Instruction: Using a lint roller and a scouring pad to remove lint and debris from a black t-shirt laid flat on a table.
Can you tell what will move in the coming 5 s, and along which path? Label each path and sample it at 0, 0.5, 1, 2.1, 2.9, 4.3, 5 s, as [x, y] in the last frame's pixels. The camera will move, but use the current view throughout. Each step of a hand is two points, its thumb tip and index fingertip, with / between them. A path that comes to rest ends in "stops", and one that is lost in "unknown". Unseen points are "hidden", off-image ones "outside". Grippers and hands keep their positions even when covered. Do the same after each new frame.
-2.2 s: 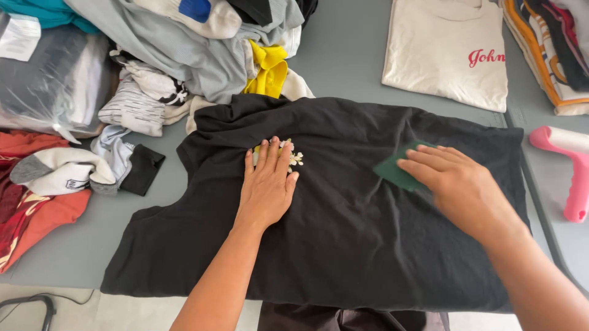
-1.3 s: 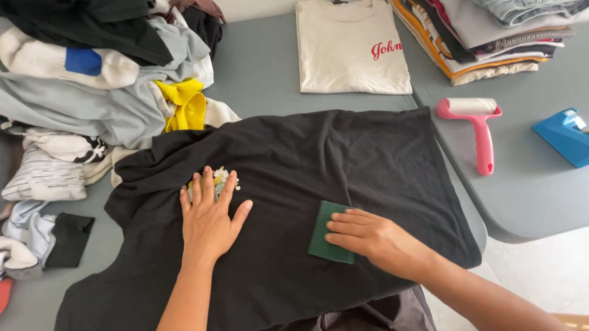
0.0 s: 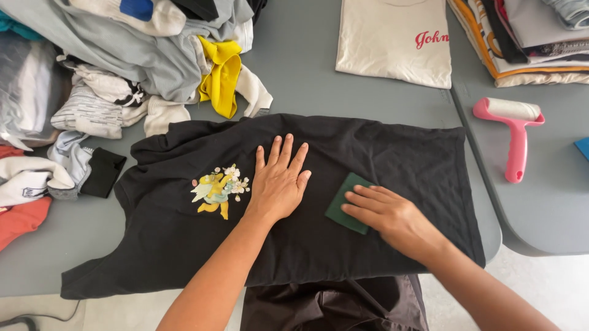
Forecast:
green scouring pad: [352, 203] [330, 179] [354, 155] [456, 228] [551, 280] [374, 151] [482, 215]
left hand: [307, 173]/[304, 146] [304, 172]/[302, 145] [312, 173]/[308, 146] [381, 183]/[372, 149] [376, 182]/[364, 148] [351, 172]/[343, 140] [353, 170]/[344, 140]
right hand: [367, 214]/[346, 209] [344, 190]/[326, 184] [371, 163]/[352, 158] [497, 245]/[449, 227] [577, 305]/[540, 275] [388, 153]/[372, 154] [509, 226]/[475, 217]

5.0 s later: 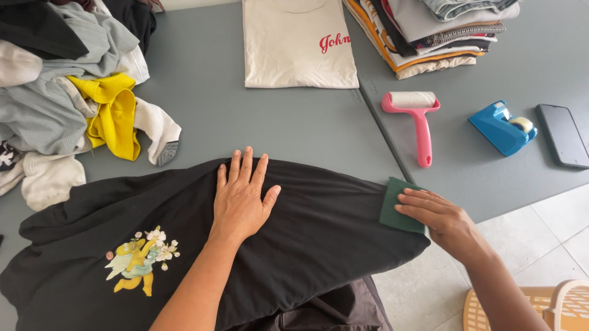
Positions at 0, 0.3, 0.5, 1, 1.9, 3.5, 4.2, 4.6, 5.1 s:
black t-shirt with cherub print: [216, 241] [216, 241] [216, 241] [216, 241] [216, 241] [216, 241] [217, 272] [226, 271] [243, 249]
green scouring pad: [404, 206] [465, 211] [357, 203] [337, 196] [446, 225] hidden hidden hidden [471, 187]
left hand: [278, 187]/[264, 158] [278, 187]/[263, 155] [270, 184]/[263, 155] [256, 185]/[257, 159] [264, 183]/[254, 155] [252, 182]/[257, 164] [71, 274]/[67, 282] [120, 260]/[68, 256] [99, 320]/[88, 319]
right hand: [427, 211]/[398, 209] [498, 229]/[456, 210] [393, 212]/[355, 205] [358, 194]/[329, 195] [484, 248]/[436, 222] [373, 186]/[378, 153] [219, 209]/[207, 192] [160, 222]/[149, 207] [220, 158]/[240, 153]

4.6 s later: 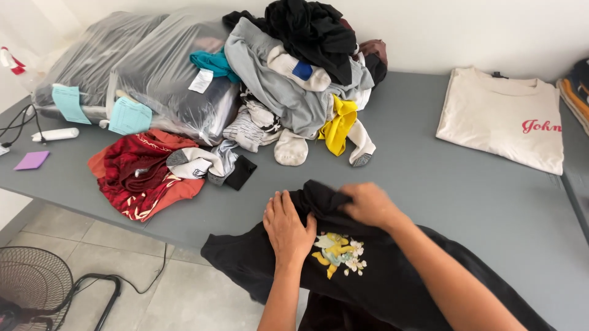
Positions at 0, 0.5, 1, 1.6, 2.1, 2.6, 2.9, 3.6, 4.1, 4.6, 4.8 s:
black t-shirt with cherub print: [373, 267] [418, 249] [410, 228] [413, 246] [395, 240] stops
green scouring pad: hidden outside outside outside outside outside outside [462, 197] outside [491, 213] [564, 201]
left hand: [311, 215]/[288, 196] [291, 243]/[282, 240] [182, 131]/[186, 141] [440, 236]/[437, 203] [440, 214]/[441, 195] [443, 202]/[447, 183] [442, 202]/[446, 180] [424, 190]/[434, 175] [433, 193]/[440, 175] [452, 210]/[458, 190] [454, 210]/[458, 189]
right hand: [346, 203]/[343, 190] [475, 162]/[494, 164] outside [519, 266]/[529, 239] outside outside outside [467, 212]/[451, 205] outside [505, 222]/[484, 218] [577, 226]/[538, 200]

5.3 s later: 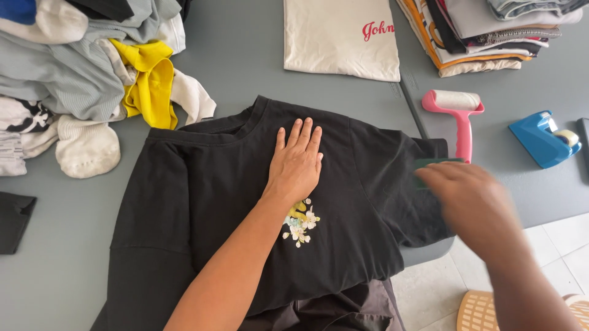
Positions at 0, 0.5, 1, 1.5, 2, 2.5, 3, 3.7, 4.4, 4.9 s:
green scouring pad: [438, 173] [447, 215] [434, 221] [441, 225] [417, 178] [364, 128] [344, 135] [379, 102] [393, 176] [420, 148]
left hand: [320, 155]/[319, 128] [328, 159]/[326, 130] [335, 165]/[323, 130] [334, 164]/[322, 129] [335, 165]/[320, 128] [336, 166]/[319, 130] [336, 166]/[313, 126] [338, 169]/[312, 129] [354, 175]/[339, 136] [384, 202]/[353, 152]
right hand: [444, 199]/[413, 174] [490, 247]/[434, 216] [467, 264]/[423, 235] [473, 265]/[430, 233] [435, 201]/[409, 185] [371, 137]/[360, 128] [348, 149]/[335, 139] [385, 116]/[371, 102] [402, 193]/[383, 180] [428, 168]/[407, 155]

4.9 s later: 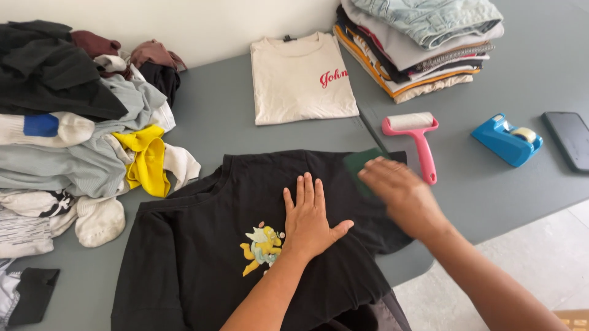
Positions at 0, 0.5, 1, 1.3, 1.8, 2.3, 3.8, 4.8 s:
green scouring pad: [367, 171] [370, 149] [345, 132] [291, 158] [253, 199] [254, 156] [325, 159] [398, 156]
left hand: [352, 225]/[318, 184] [354, 230]/[315, 183] [354, 230]/[312, 180] [354, 226]/[311, 180] [350, 226]/[320, 194] [345, 232]/[314, 186] [336, 217]/[303, 175] [334, 218]/[299, 175]
right hand: [383, 187]/[361, 179] [379, 170]/[362, 158] [363, 149]/[342, 141] [305, 166]/[290, 162] [267, 202]/[253, 205] [271, 155]/[256, 156] [344, 175]/[324, 165] [417, 175]/[394, 160]

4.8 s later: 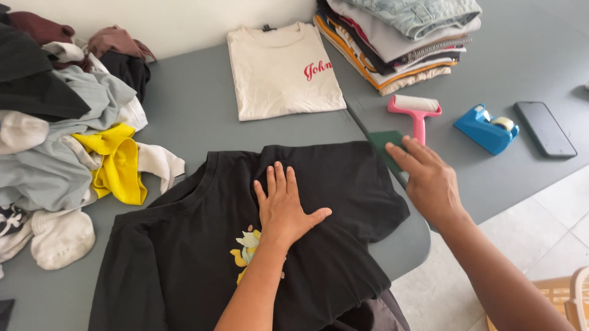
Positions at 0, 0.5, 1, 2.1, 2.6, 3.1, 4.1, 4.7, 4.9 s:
black t-shirt with cherub print: [247, 241] [247, 241] [247, 241] [247, 241] [273, 257] [249, 284] [263, 282] stops
green scouring pad: [389, 149] [435, 211] [341, 163] [364, 191] [405, 228] [419, 239] [273, 223] [244, 202] [250, 172]
left hand: [329, 215]/[289, 173] [328, 215]/[299, 172] [346, 219]/[317, 176] [255, 231]/[236, 203] outside outside [264, 293]/[231, 258] stops
right hand: [409, 167]/[386, 153] [477, 236]/[431, 210] [360, 173]/[340, 167] [403, 206]/[366, 191] [437, 251]/[405, 228] [450, 258]/[418, 242] [297, 224]/[272, 230] [268, 205]/[243, 210] [284, 175]/[247, 173]

